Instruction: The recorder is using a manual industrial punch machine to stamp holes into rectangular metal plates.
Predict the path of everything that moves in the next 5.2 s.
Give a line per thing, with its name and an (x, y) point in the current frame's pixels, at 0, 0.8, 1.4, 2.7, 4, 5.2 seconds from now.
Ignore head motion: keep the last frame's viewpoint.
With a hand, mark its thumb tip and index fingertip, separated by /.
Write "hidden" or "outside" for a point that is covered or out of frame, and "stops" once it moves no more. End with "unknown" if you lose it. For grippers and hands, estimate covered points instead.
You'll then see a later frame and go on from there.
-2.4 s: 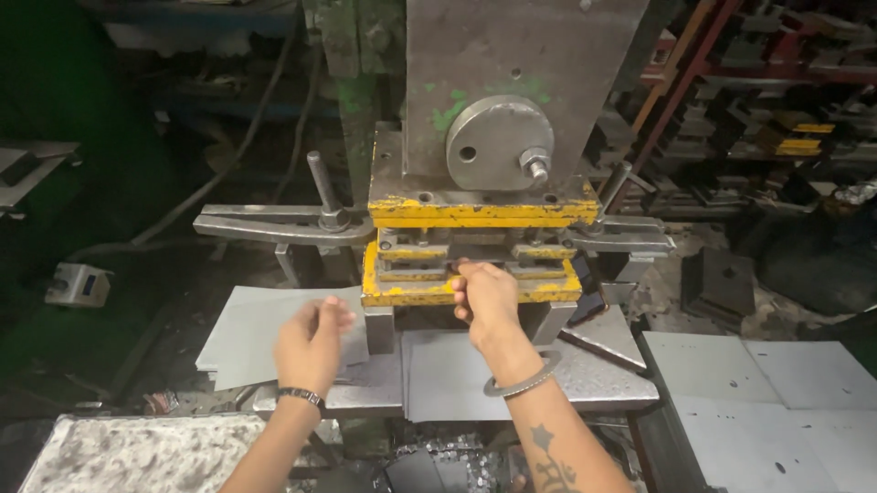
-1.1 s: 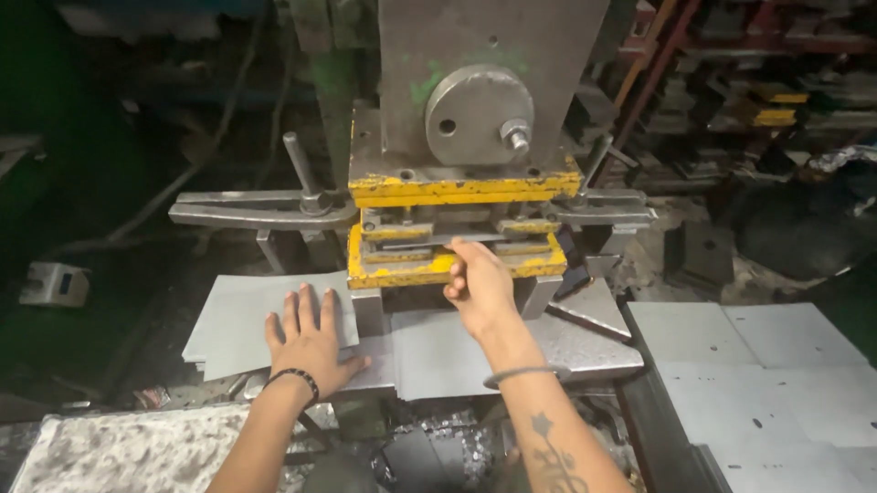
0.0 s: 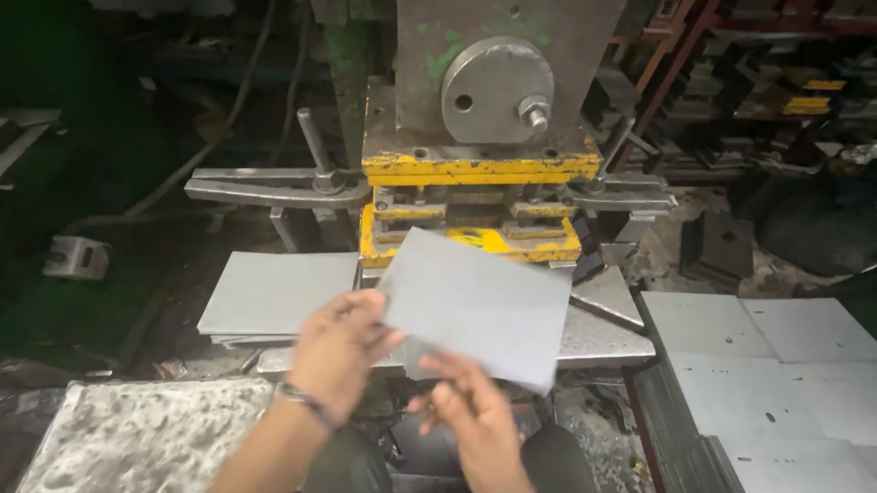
grey rectangular metal plate: (474, 307) (468, 222) (467, 222) (482, 328) (456, 335) (456, 335)
grey rectangular metal plate: (279, 292) (279, 292) (278, 290) (172, 319) (465, 222) (460, 223)
grey rectangular metal plate: hidden hidden hidden (284, 290) (284, 290) (268, 311)
left hand: (374, 296)/(378, 297) (349, 276)/(316, 255) (367, 332)/(327, 284) (122, 363)/(136, 365) (299, 270)/(294, 262) (197, 347)/(214, 368)
right hand: (440, 389)/(435, 353) (468, 222)/(462, 225) (472, 216)/(462, 227) (495, 369)/(488, 382) (463, 222)/(462, 233) (473, 216)/(468, 221)

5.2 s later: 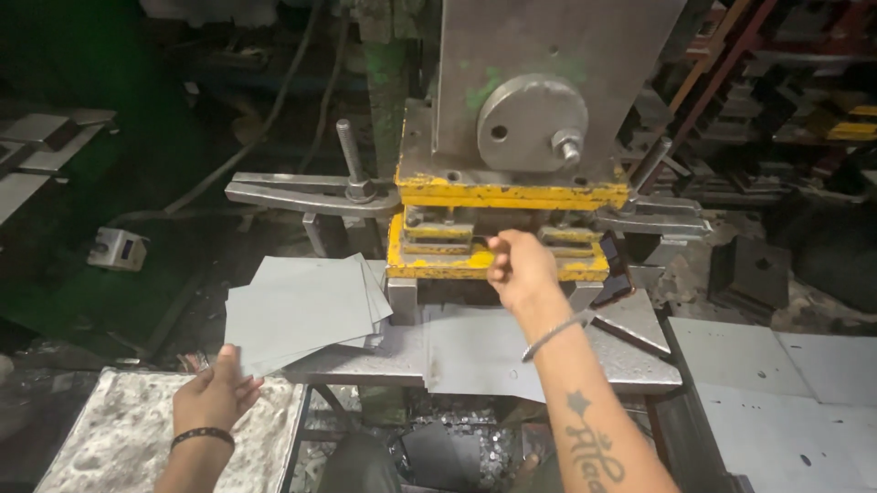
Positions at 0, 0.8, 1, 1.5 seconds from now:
grey rectangular metal plate: (491, 241) (496, 241) (488, 236) (498, 272)
left hand: (228, 348)/(241, 369) (229, 357)/(229, 369) (225, 351)/(227, 373) (211, 376)/(220, 375)
right hand: (501, 234)/(496, 238) (503, 240)/(496, 241) (499, 219)/(502, 224) (515, 302)/(509, 314)

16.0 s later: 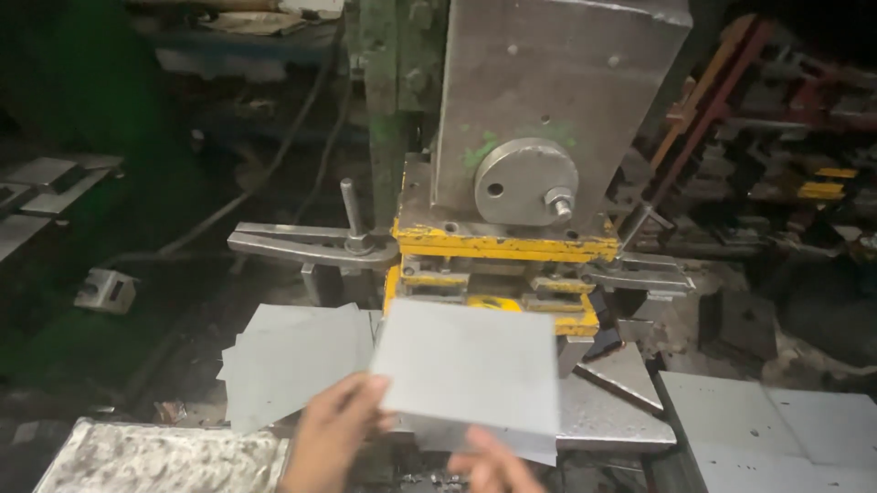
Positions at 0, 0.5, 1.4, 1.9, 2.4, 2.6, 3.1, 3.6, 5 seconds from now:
grey rectangular metal plate: (469, 366) (486, 298) (497, 297) (491, 299) (507, 390) (484, 404) (470, 410) stops
grey rectangular metal plate: (292, 366) (292, 366) (292, 366) (292, 366) (300, 370) (292, 367) (430, 409) (489, 310) (495, 299)
left hand: (374, 382)/(387, 387) (411, 333)/(424, 340) (387, 411)/(359, 342) (384, 412)/(360, 344) (373, 412)/(363, 350) (336, 406)/(350, 358) (359, 342)/(364, 345) (413, 325)/(422, 320) (388, 400)/(361, 342)
right hand: (493, 451)/(488, 425) (488, 301)/(482, 308) (495, 294)/(485, 302) (498, 287)/(494, 291) (512, 436)/(501, 439) (494, 449)/(485, 472) (452, 491)/(436, 485) (492, 316)/(484, 323) (500, 290)/(490, 296)

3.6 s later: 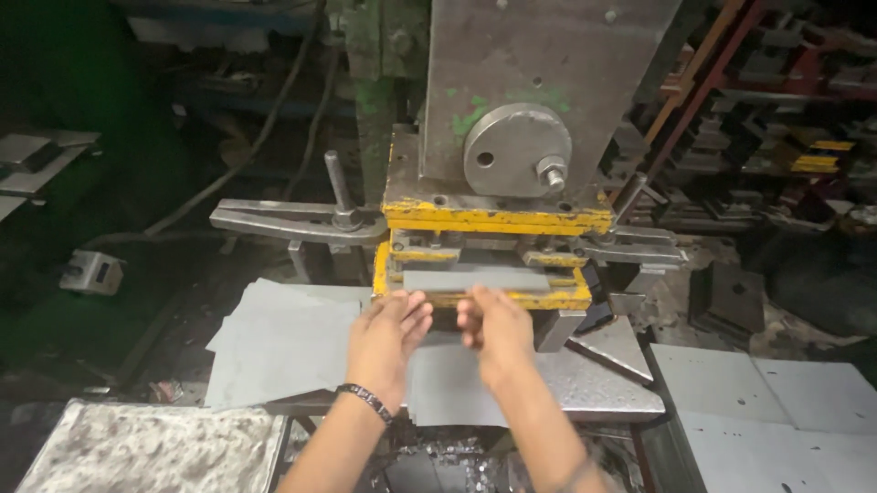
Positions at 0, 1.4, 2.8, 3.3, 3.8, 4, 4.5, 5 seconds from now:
grey rectangular metal plate: (476, 281) (480, 269) (479, 382) (466, 388) stops
grey rectangular metal plate: (284, 346) (284, 346) (282, 329) (289, 346) (481, 377) (505, 322) (483, 265) (484, 267)
left hand: (400, 299)/(410, 294) (377, 373)/(349, 316) (348, 373)/(350, 324) (340, 392)/(352, 351) (381, 312)/(389, 317) (421, 330)/(423, 330) (358, 301)/(370, 298) (376, 392)/(326, 323)
right hand: (480, 289)/(473, 296) (489, 263)/(479, 270) (488, 418)/(483, 452) (474, 426)/(460, 446) unknown

